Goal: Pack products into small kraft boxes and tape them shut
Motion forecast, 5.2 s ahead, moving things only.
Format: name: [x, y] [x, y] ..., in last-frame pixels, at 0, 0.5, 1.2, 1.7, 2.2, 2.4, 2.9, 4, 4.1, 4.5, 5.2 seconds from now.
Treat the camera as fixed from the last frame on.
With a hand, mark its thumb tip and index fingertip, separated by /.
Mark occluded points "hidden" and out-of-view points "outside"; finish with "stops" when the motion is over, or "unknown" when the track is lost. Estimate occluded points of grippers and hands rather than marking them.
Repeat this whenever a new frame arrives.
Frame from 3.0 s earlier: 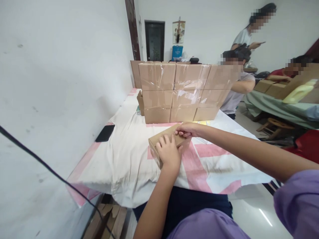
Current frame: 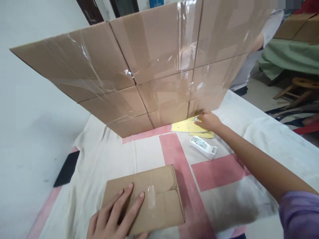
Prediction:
small taped kraft box: [145, 200] [145, 194] [147, 186] [148, 185] [148, 185] [147, 185] [148, 184] [147, 183] [148, 184] [146, 182] [145, 182]
small blue-edged white label: hidden hidden [177, 174] [177, 174] [177, 174] [177, 174] [177, 174] [178, 173] [181, 169] [197, 118] [199, 125]
small blue-edged white label: [197, 120] [195, 120] [197, 126] [198, 130] [195, 129] [193, 129] [183, 167] [185, 168] [188, 167] hidden hidden
right hand: [196, 121]/[198, 120] [196, 121]/[196, 121] [196, 125]/[195, 128] [202, 131]/[199, 130] [201, 132]/[200, 132] [197, 129]/[193, 129] [186, 167]/[187, 169] [180, 174]/[181, 173] [184, 169]/[186, 171] [201, 118]/[199, 120] [202, 122]/[200, 119]

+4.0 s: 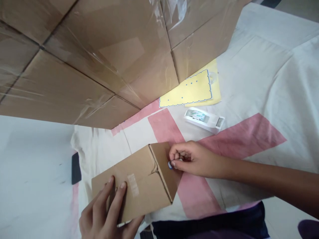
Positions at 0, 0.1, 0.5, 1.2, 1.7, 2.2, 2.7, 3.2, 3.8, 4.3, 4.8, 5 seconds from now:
small taped kraft box: [136, 183] [136, 183] [132, 184] [129, 186] [133, 182] [134, 182] stops
small blue-edged white label: [170, 165] [171, 161] [191, 78] [195, 89] stops
small blue-edged white label: [179, 157] [182, 157] hidden hidden [173, 158] [175, 156] [177, 154] [180, 150] [170, 155] [167, 158] [165, 162] [166, 161]
right hand: [172, 166]/[174, 165] [176, 161]/[178, 163] [198, 77]/[196, 81] [200, 82]/[197, 79] [174, 160]/[167, 161] [173, 155]/[172, 157] [175, 151]/[173, 151] [178, 149]/[176, 147] [170, 157]/[173, 162] [166, 159]/[171, 162] [171, 173]/[167, 182] [177, 175]/[163, 163]

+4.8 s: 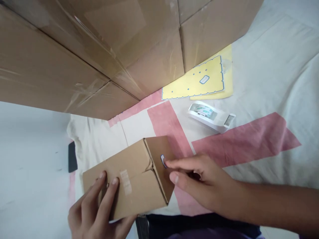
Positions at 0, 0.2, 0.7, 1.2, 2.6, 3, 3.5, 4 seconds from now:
small taped kraft box: [130, 179] [134, 173] [133, 172] [133, 173] [131, 171] [127, 176] [133, 174] hidden
right hand: [169, 175]/[164, 183] [176, 176]/[161, 162] [175, 174]/[163, 167] [170, 164]/[157, 156] [167, 161]/[175, 169] [170, 163]/[162, 163] [176, 165]/[160, 156] [177, 167]/[158, 152]

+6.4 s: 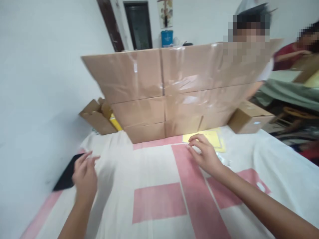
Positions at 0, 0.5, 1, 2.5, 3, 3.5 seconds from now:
small kraft box with notched flaps: [99, 118] [99, 118] [96, 114] [169, 187] [169, 200] [165, 185]
white and green tube: hidden [94, 130] [95, 128] hidden hidden [139, 143]
left hand: [93, 158]/[98, 158] [92, 127]/[89, 127] [96, 125]/[95, 124] unknown
right hand: [188, 147]/[189, 151] [106, 134]/[106, 128] [101, 127]/[106, 114] outside/[122, 238] outside outside

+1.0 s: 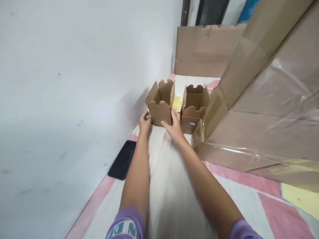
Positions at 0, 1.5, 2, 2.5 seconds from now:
small kraft box with notched flaps: [160, 104] outside outside outside
white and green tube: [148, 116] hidden hidden outside
right hand: [162, 121]/[170, 107] outside outside outside

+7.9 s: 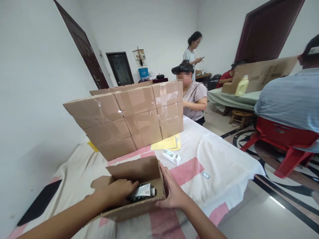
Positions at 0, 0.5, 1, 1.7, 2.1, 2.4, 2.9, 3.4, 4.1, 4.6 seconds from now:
small kraft box with notched flaps: hidden [131, 188] [133, 208] [135, 202] [134, 201] [131, 201] [131, 202] [130, 207] [133, 206] [136, 203]
white and green tube: [142, 192] [143, 192] [138, 204] [138, 204] hidden hidden hidden hidden hidden hidden
left hand: [129, 203]/[137, 189] [135, 200]/[140, 186] outside/[137, 219] outside/[105, 217] [92, 233]/[101, 207] [94, 224]/[91, 204] [98, 219]/[94, 201] [97, 227]/[99, 209] [134, 216]/[132, 191] [137, 216]/[132, 192]

